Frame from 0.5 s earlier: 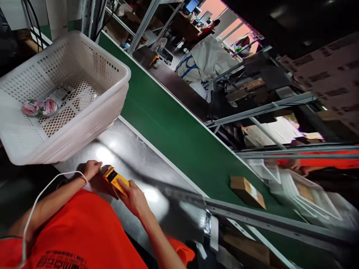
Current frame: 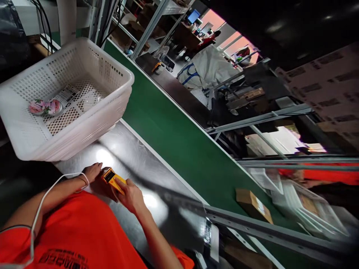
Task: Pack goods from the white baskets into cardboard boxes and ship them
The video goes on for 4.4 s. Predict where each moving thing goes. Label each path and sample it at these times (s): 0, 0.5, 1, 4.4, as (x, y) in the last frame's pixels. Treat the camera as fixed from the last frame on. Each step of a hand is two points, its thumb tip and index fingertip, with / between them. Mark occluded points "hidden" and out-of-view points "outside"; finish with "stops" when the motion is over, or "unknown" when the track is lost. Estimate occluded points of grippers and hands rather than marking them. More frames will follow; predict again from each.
small cardboard box: (103, 185) (105, 180) (111, 180) (133, 201)
yellow tape dispenser: (115, 182) (114, 182) (123, 193) (148, 216)
pink round packaged goods: (45, 108) (45, 108) (45, 108) (116, 166)
left hand: (102, 173)/(104, 169) (104, 178)/(109, 169) (116, 164)/(110, 164) (115, 169)/(127, 165)
right hand: (117, 190)/(115, 179) (119, 194)/(116, 181) (130, 207)/(124, 192) (140, 198)/(142, 183)

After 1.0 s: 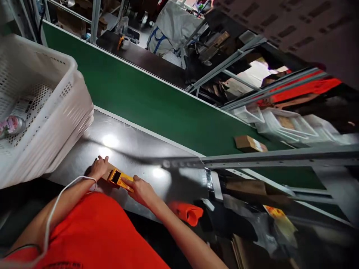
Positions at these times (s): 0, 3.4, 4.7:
small cardboard box: (108, 173) (128, 185) (121, 182)
yellow tape dispenser: (121, 181) (155, 191) (155, 191)
pink round packaged goods: (10, 126) (94, 158) (131, 179)
left hand: (107, 157)/(103, 159) (99, 164)/(111, 155) (123, 184)/(128, 183)
right hand: (131, 191)/(122, 179) (133, 180)/(133, 165) (138, 180)/(135, 174)

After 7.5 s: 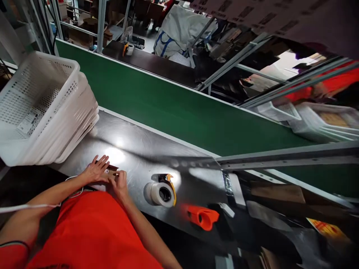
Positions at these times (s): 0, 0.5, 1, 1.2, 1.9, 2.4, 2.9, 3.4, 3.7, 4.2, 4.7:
small cardboard box: (108, 176) (99, 175) (112, 178) (113, 180) (101, 183) (101, 185) (102, 185) (103, 186) (101, 183) (106, 176) (116, 180)
yellow tape dispenser: (163, 192) (163, 192) (160, 190) (143, 185) (114, 179) (113, 179) (111, 178) (109, 178) (107, 178) (121, 180) (133, 186)
left hand: (105, 180)/(111, 166) (91, 179)/(99, 173) (102, 180)/(109, 171) (102, 182)/(109, 171) (98, 180)/(101, 183) (104, 171)/(105, 176) (96, 170)/(99, 173) (97, 173)/(98, 172) (96, 182)/(102, 172) (100, 184)/(105, 166) (115, 188)/(119, 167)
right hand: (111, 178)/(111, 172) (109, 182)/(107, 172) (166, 195)/(168, 191) (148, 188)/(148, 176) (127, 185)/(116, 175) (123, 188)/(114, 177) (121, 187)/(115, 176) (117, 185)/(111, 175) (115, 184)/(109, 174) (130, 188)/(120, 179) (143, 194)/(132, 184)

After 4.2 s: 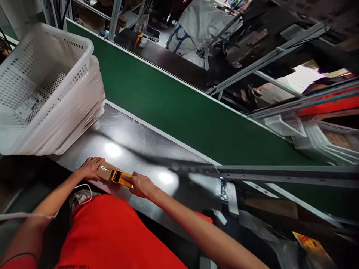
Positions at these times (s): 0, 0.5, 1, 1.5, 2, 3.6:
small cardboard box: (105, 172) (115, 177) (117, 174) (139, 190) (119, 186) (136, 176)
yellow tape dispenser: (122, 179) (134, 185) (143, 189) (151, 198) (169, 202) hidden
white shipping label: (29, 106) (29, 106) (29, 106) (29, 106) (29, 106) (103, 137)
left hand: (99, 179)/(105, 162) (113, 185)/(119, 164) (112, 184)/(118, 166) (132, 208)/(131, 164) (118, 194)/(116, 153) (92, 144)/(95, 146)
right hand: (130, 187)/(120, 177) (142, 194)/(132, 183) (149, 197)/(139, 186) (149, 196)/(139, 184) (163, 180)/(163, 175) (107, 166)/(107, 142)

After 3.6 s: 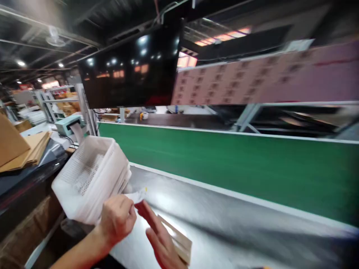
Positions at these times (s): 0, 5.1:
white shipping label: (135, 197) outside
left hand: (128, 203)/(131, 207) (170, 251)/(164, 254)
right hand: (144, 227)/(139, 203) (167, 254)/(162, 250)

